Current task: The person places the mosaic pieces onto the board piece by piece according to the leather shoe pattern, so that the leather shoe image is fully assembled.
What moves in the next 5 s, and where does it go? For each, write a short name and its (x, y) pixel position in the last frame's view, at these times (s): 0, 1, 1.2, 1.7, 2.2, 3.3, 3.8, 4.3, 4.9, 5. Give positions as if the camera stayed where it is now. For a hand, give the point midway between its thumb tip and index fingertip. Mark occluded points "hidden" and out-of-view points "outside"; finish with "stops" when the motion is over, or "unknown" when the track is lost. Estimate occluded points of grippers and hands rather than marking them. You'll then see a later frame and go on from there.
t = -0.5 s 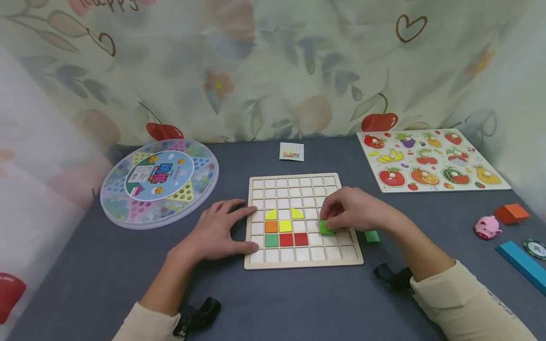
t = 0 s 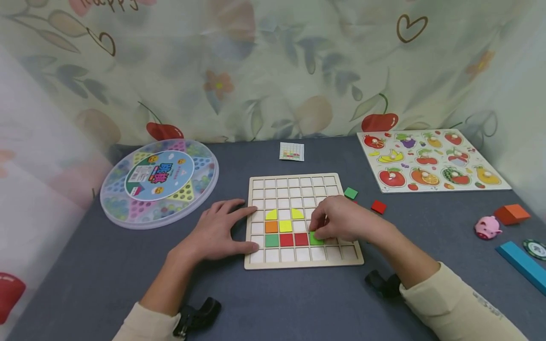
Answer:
green square tile: (372, 235) (371, 234) (365, 229) (333, 232) (330, 237) stops
green square tile: (351, 193) (351, 193) (351, 193) (351, 193) (351, 193) (350, 192) (348, 186) (320, 204) (299, 225) (300, 225)
right hand: (312, 234) (364, 234) (358, 227) (330, 228) (324, 233) (347, 191) (344, 187) (318, 200) (299, 220) (299, 222)

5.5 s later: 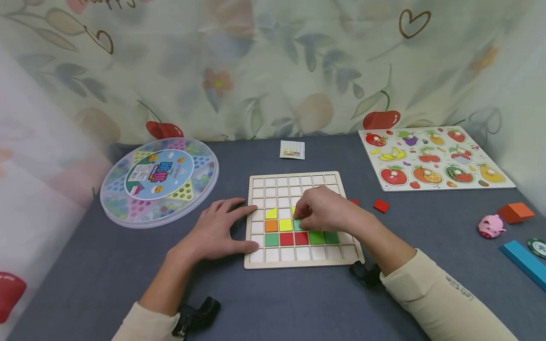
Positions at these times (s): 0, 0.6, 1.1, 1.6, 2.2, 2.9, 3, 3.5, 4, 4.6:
red square tile: (381, 206) hidden hidden (378, 203) (326, 211) (313, 225) stops
red rounded mosaic tile: (355, 202) (355, 202) (355, 202) (355, 202) hidden hidden hidden (352, 204) (344, 200) (328, 223)
right hand: (298, 222) (324, 211) (368, 202) (373, 203) (324, 208) (313, 216) (320, 210) (349, 205) (338, 200) (323, 219)

